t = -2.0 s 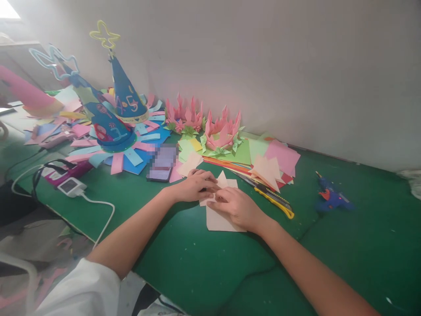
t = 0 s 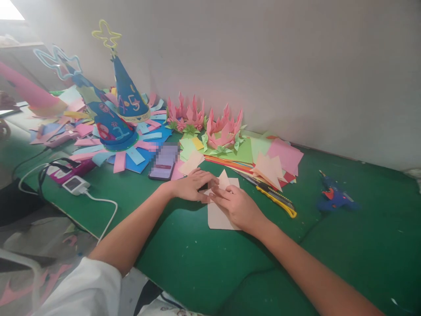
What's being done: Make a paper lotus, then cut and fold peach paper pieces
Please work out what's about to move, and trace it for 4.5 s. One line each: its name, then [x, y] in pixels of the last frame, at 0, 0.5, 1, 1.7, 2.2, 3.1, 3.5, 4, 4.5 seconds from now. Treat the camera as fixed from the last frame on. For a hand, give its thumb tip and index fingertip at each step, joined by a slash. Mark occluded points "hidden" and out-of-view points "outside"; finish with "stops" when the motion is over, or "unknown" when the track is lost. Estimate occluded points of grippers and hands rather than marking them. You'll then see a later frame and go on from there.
yellow utility knife: [278, 203] [278, 203] [278, 203] [278, 203] [278, 203] [278, 203] [278, 203] [273, 196] [260, 187]
left hand: [210, 199]/[218, 186] [212, 201]/[217, 189] [213, 202]/[217, 189] [210, 203]/[218, 189] [203, 203]/[219, 189] [206, 199]/[221, 193] [206, 199]/[224, 195] [215, 204]/[223, 191] [216, 205]/[219, 189]
right hand: [219, 202]/[209, 195] [219, 201]/[209, 195] [219, 202]/[209, 196] [219, 201]/[209, 196] [219, 201]/[209, 195] [230, 204]/[219, 202] [249, 201]/[233, 199] [264, 189]/[257, 184] [262, 191]/[254, 180]

